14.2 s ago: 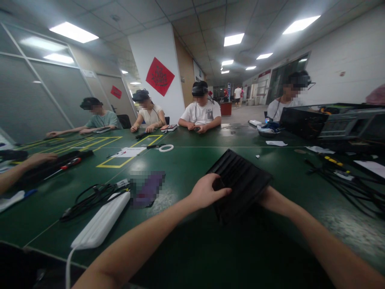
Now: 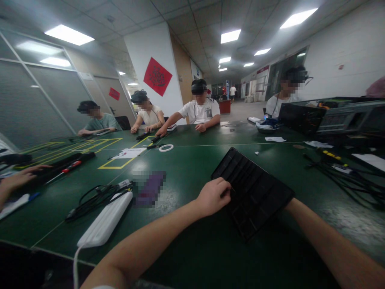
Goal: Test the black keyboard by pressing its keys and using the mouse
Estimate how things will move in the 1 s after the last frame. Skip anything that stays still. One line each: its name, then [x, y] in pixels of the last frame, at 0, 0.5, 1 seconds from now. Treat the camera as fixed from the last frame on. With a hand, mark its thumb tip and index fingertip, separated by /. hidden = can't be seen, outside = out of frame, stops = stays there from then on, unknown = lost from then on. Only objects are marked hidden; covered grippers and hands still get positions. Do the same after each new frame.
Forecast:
black plastic compartment tray: hidden [251, 192] [231, 172]
left hand: [228, 193]/[231, 192] [235, 194]/[228, 186] [219, 176]/[212, 173]

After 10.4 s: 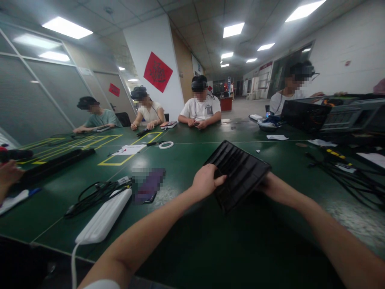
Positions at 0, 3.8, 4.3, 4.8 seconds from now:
black plastic compartment tray: [236, 174] hidden [252, 190] [229, 165]
left hand: [224, 177]/[216, 173] [219, 179]/[220, 178] [235, 199]/[232, 181] [215, 169]/[211, 162]

